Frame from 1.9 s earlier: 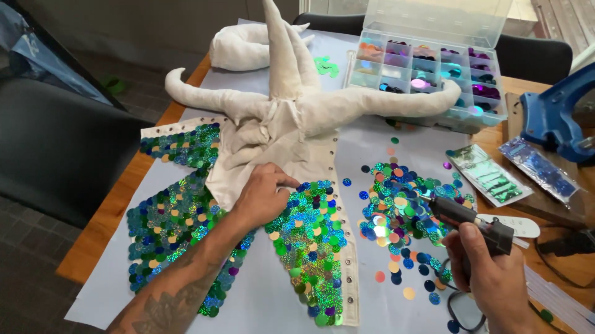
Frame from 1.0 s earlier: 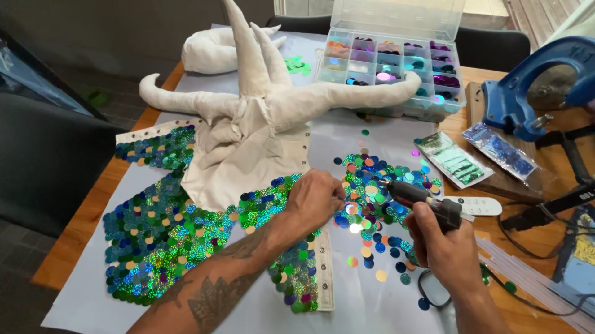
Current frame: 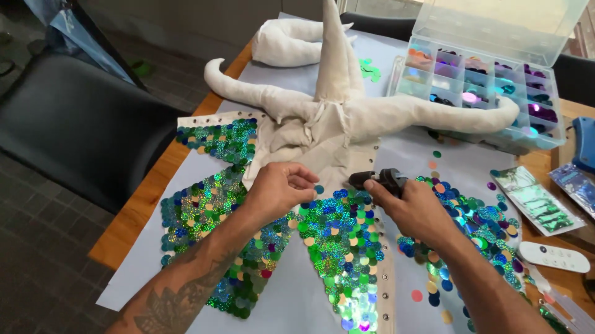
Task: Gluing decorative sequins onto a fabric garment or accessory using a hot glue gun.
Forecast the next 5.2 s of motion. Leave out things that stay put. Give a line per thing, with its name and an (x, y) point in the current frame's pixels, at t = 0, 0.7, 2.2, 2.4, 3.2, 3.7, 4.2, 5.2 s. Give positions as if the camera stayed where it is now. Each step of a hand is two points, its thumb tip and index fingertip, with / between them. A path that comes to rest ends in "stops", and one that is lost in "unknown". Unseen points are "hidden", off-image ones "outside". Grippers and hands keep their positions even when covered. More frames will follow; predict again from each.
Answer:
black hot glue gun: (379, 181) (384, 183) (369, 186) (406, 198) (516, 250) (582, 257) (582, 256) (499, 223)
left hand: (313, 195)/(315, 184) (319, 194)/(326, 190) (324, 191)/(322, 188) (325, 193)/(322, 190) (324, 193)/(318, 189) (417, 235)/(418, 228) (460, 255)/(474, 253) (424, 242)/(426, 235)
right hand: (369, 185)/(387, 208) (373, 187)/(383, 208) (359, 192)/(374, 206) (397, 202)/(408, 226) (515, 255)/(487, 255) (585, 266)/(542, 263) (583, 265)/(543, 247) (495, 229)/(478, 244)

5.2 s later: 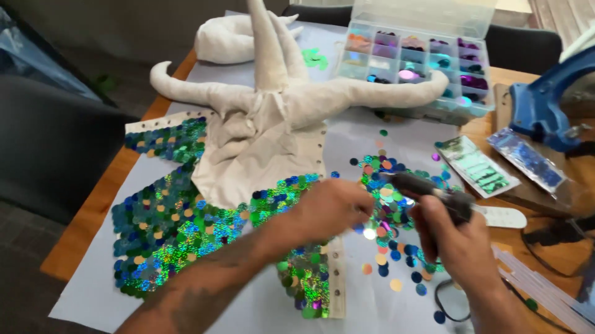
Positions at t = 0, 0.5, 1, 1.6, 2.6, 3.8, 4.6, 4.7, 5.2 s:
black hot glue gun: (431, 194) (298, 172) (299, 174) (363, 190) (466, 214) (496, 215) (303, 176) (296, 173) (289, 175)
left hand: (367, 220)/(371, 213) (265, 183)/(263, 180) (268, 183)/(267, 183) (272, 187)/(269, 186) (275, 187)/(258, 169) (395, 215)/(393, 211) (254, 182)/(254, 177) (256, 182)/(256, 179) (261, 183)/(261, 179)
right hand: (427, 200)/(417, 216) (290, 180)/(321, 198) (289, 183)/(324, 200) (357, 194)/(360, 213) (464, 218)/(444, 234) (492, 217)/(467, 214) (292, 183)/(313, 194) (286, 181)/(312, 194) (281, 185)/(308, 195)

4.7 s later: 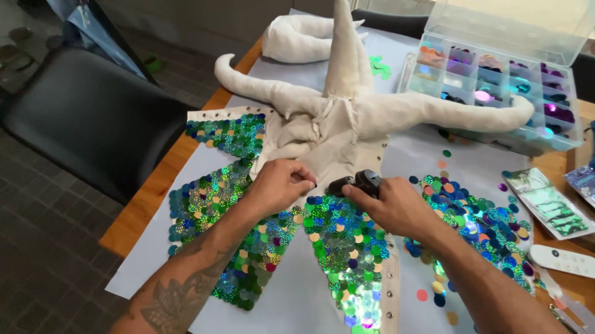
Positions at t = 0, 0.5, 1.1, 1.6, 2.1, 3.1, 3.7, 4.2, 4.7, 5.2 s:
black hot glue gun: (357, 183) (348, 183) (395, 191) (462, 234) (484, 242) (488, 239) (490, 240) (501, 244) (500, 241) (538, 242)
purple round sequin: (313, 185) (318, 188) hidden hidden hidden hidden hidden hidden hidden (382, 245)
left hand: (311, 186)/(310, 182) (314, 187)/(314, 182) (320, 191)/(317, 189) (320, 192)/(316, 188) (322, 193)/(313, 186) (318, 184)/(329, 185) (307, 197)/(329, 196) (355, 212)/(356, 191) (359, 190)/(353, 186) (71, 197)/(75, 239)
right hand: (348, 190)/(369, 206) (340, 193)/(364, 206) (384, 193)/(398, 221) (458, 234)/(450, 259) (483, 246)/(471, 265) (486, 244)/(475, 261) (486, 243)/(476, 261) (499, 247)/(481, 260) (496, 245)/(477, 264) (535, 245)/(501, 258)

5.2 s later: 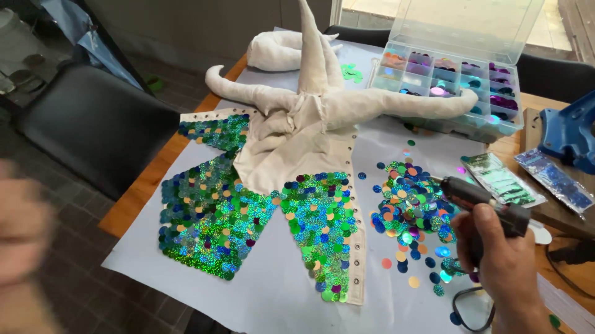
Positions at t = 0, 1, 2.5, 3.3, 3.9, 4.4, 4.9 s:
black hot glue gun: (485, 204) (460, 208) (447, 211) (452, 207) (467, 205) (483, 225) (443, 247)
left hand: (73, 155)/(76, 187) (310, 180)/(310, 179) (330, 150)/(328, 156) (220, 139)/(224, 134) (462, 128)/(411, 98) (162, 204)/(169, 188) (359, 273)/(362, 283)
right hand: (481, 206)/(458, 223) (441, 209)/(459, 209) (427, 211)/(446, 206) (433, 208)/(453, 204) (447, 205)/(468, 208) (461, 225)/(476, 224) (424, 236)/(444, 223)

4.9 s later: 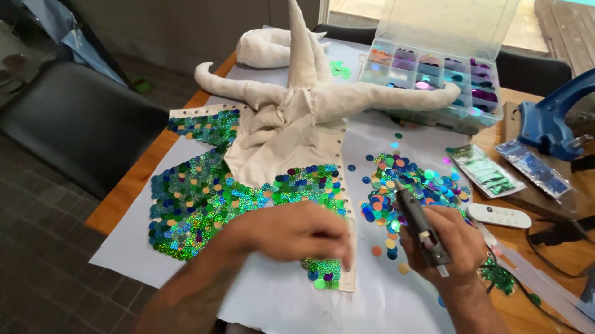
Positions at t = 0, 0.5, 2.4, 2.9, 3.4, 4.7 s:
black hot glue gun: (422, 229) (442, 214) (480, 225) (464, 228) (444, 283) (422, 310)
left hand: (342, 255)/(345, 265) (269, 212)/(273, 178) outside/(293, 318) unknown
right hand: (404, 220)/(422, 207) (422, 207)/(442, 198) (455, 213)/(479, 207) (445, 233)/(455, 230) (434, 297)/(437, 276) outside

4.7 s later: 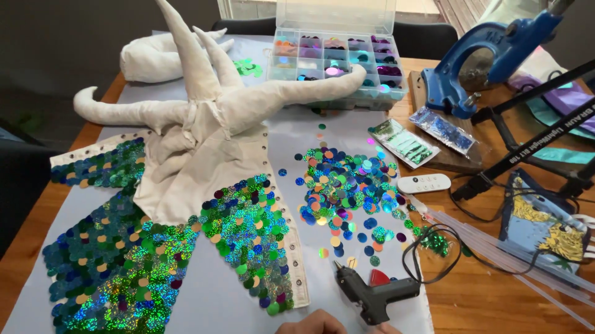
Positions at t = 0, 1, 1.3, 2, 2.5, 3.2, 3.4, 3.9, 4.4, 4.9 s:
black hot glue gun: (374, 293) (374, 293) (374, 293) (374, 293) (393, 269) (430, 224) (424, 225) (421, 228) stops
left hand: (311, 261)/(299, 233) (305, 139)/(222, 87) (266, 315)/(277, 299) (298, 54)/outside (318, 90)/(155, 8) (344, 182)/(347, 177) (343, 188)/(346, 176) (337, 179)/(338, 171) (331, 171)/(331, 177) (329, 180)/(327, 181)

